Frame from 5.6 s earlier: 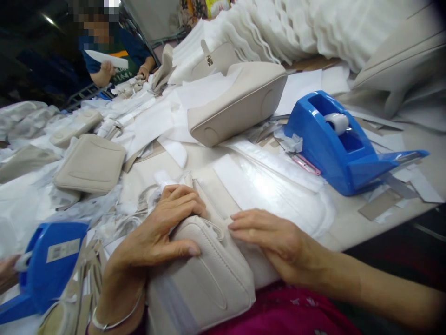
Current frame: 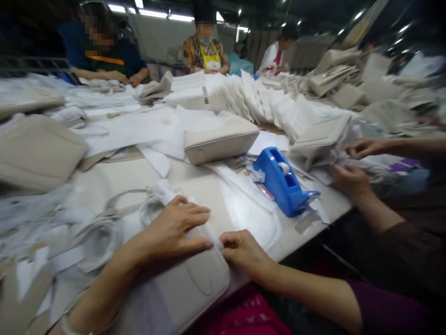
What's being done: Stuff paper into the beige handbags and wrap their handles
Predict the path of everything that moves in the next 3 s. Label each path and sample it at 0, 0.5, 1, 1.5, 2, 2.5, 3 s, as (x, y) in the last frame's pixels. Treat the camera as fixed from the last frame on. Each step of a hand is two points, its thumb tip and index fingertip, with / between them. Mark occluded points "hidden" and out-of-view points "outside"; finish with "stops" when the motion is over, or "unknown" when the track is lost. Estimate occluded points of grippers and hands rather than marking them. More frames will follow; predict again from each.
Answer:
beige handbag with wrapped handles: (180, 277) (176, 284) (173, 294) (157, 311) (143, 326) (182, 292) (133, 325)
right hand: (216, 260)/(215, 261) (223, 246)/(218, 246) (223, 250)/(219, 259) (176, 231)/(198, 194) (171, 238)/(191, 205) (205, 231)/(211, 202) (61, 329)/(76, 320)

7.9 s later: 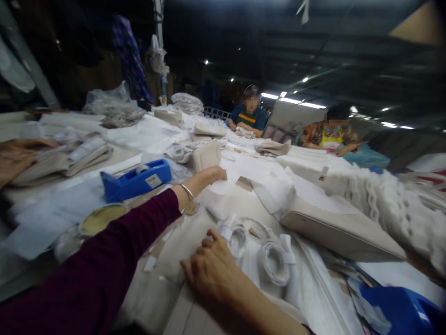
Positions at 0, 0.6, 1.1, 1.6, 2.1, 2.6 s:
beige handbag with wrapped handles: (230, 302) (205, 308) (204, 318) outside (204, 328) outside
curved white foam insert: (223, 183) outside (172, 320) outside (169, 296) (188, 281)
left hand: (225, 174)/(225, 176) (125, 310)/(158, 264) (194, 284)/(210, 251) (132, 328)/(169, 309) (153, 324)/(169, 326) (188, 287)/(192, 279)
right hand: (184, 267)/(196, 272) (207, 254)/(206, 271) (203, 257)/(203, 272) (185, 262)/(198, 281) (186, 265)/(195, 277) (181, 276)/(182, 278)

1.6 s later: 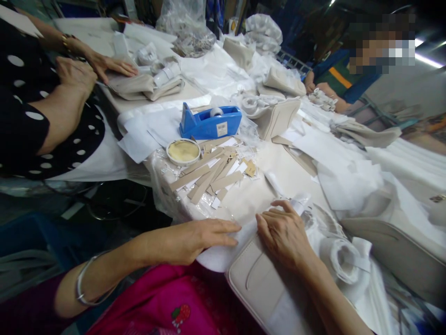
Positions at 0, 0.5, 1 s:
beige handbag with wrapped handles: (286, 288) (286, 278) (293, 290)
curved white foam insert: (224, 253) (244, 235) (256, 231)
left hand: (215, 242)/(247, 246) (232, 248)/(244, 256) (258, 236)/(259, 231)
right hand: (258, 216)/(265, 235) (266, 220)/(271, 234) (271, 230)/(263, 229)

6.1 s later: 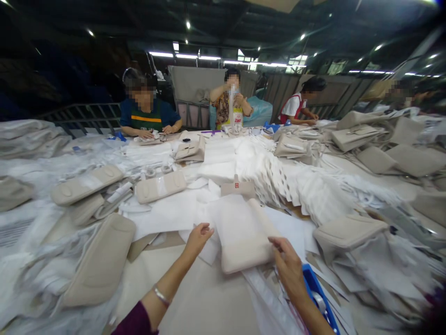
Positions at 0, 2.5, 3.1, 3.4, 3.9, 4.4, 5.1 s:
beige handbag with gold clasp: (245, 234) (253, 242) (243, 287) outside outside outside outside
thin white wrapping sheet: (236, 221) (241, 228) (224, 258) outside outside outside outside
right hand: (274, 247)/(269, 240) (262, 219)/(258, 215) (260, 239)/(251, 229) (243, 331)/(231, 315) outside (230, 323)/(225, 317) outside

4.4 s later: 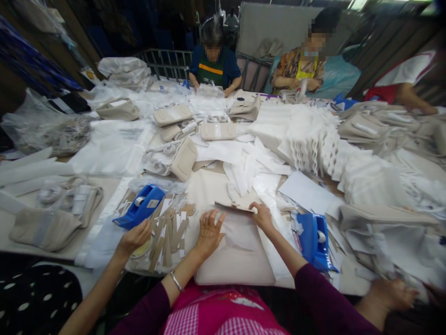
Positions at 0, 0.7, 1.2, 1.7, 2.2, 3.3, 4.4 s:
thin white wrapping sheet: (235, 233) (233, 228) (232, 226) (236, 223) (233, 219) (236, 214) (227, 217)
left hand: (223, 232)/(226, 216) (225, 238)/(234, 230) (223, 235)/(232, 229) (223, 220)/(229, 211) (217, 199)/(219, 198) (218, 201)/(224, 187) (211, 225)/(207, 208)
right hand: (253, 214)/(250, 210) (251, 227)/(248, 214) (255, 230)/(248, 223) (256, 227)/(251, 221) (256, 225)/(253, 219) (260, 220)/(259, 212) (233, 216)/(228, 206)

